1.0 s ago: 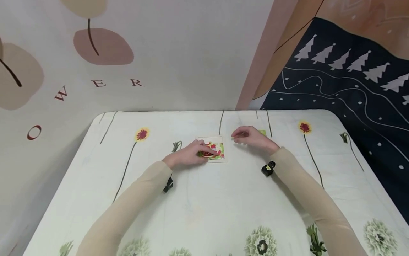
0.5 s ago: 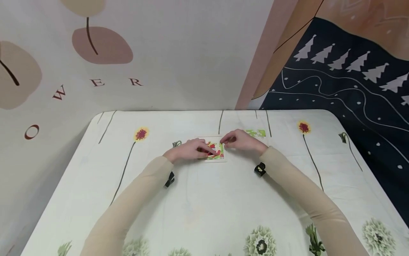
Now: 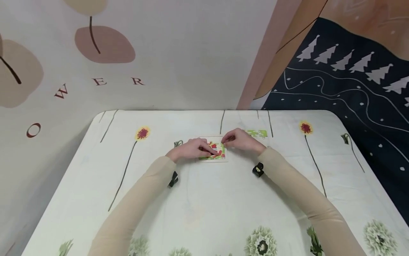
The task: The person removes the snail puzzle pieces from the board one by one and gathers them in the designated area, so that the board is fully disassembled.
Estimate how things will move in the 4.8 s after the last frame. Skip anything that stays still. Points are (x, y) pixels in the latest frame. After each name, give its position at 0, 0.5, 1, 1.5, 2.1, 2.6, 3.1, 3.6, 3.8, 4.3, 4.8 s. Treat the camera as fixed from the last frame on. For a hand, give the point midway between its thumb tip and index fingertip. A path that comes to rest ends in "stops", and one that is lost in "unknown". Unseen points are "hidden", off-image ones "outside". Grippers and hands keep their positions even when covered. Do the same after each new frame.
white, green and red puzzle edge piece: (220, 146) (220, 146) (220, 147) (220, 147) (220, 147) (220, 147) (221, 146) (227, 140) (231, 143) (242, 145) (248, 148)
right hand: (217, 144) (217, 144) (217, 144) (217, 143) (217, 144) (217, 144) (217, 144) (225, 137) (230, 140) (240, 142) (247, 143)

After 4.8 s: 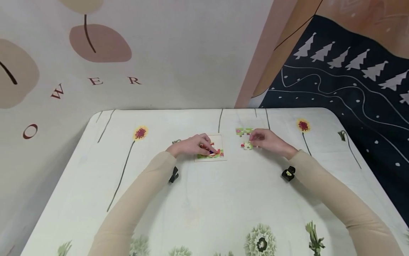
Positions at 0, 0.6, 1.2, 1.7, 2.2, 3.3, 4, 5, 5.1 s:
white, green and red puzzle edge piece: (247, 146) (262, 144) (269, 140) (265, 140) (263, 140) (263, 140) hidden (264, 140) (264, 140)
right hand: (245, 142) (260, 140) (269, 137) (264, 136) (261, 137) (260, 135) (240, 141) (216, 149) (215, 149)

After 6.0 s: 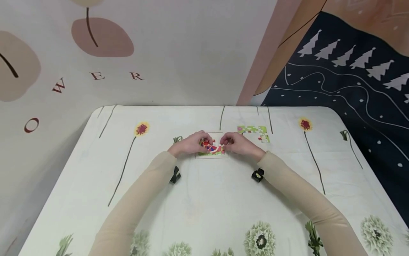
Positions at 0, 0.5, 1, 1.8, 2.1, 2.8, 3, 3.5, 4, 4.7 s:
red and green puzzle corner piece: (221, 151) (221, 150) (221, 150) (226, 149) (230, 147) (242, 146) (245, 146) (254, 145) (262, 144) (268, 147)
right hand: (217, 146) (217, 146) (216, 145) (222, 144) (227, 142) (239, 142) (242, 142) (251, 141) (259, 140) (266, 142)

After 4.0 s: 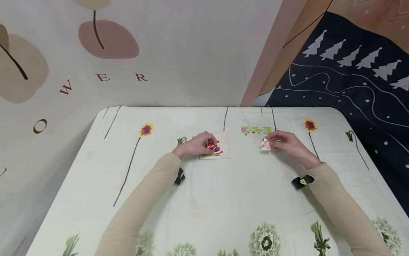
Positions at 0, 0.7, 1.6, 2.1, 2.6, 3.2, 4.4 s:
right hand: (263, 141) (270, 143) (270, 145) (270, 145) (268, 149) (269, 149) (250, 145)

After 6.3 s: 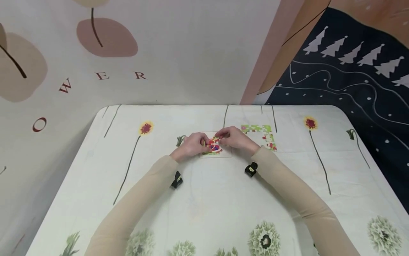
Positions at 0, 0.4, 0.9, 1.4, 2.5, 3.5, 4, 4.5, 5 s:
red, yellow and purple puzzle piece: (215, 142) (215, 141) (215, 141) (216, 141) (228, 140) (247, 135) (253, 136) (258, 137) (258, 137)
right hand: (212, 139) (212, 138) (211, 137) (213, 136) (224, 134) (244, 131) (250, 130) (255, 132) (256, 133)

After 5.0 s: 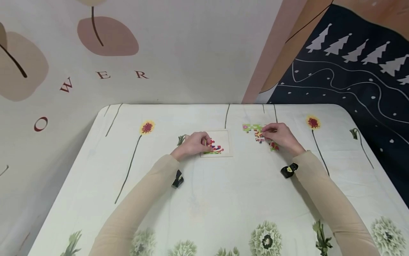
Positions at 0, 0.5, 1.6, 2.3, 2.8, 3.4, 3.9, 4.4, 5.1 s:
right hand: (257, 132) (257, 132) (252, 134) (232, 137) (226, 137) (217, 141) (214, 144) stops

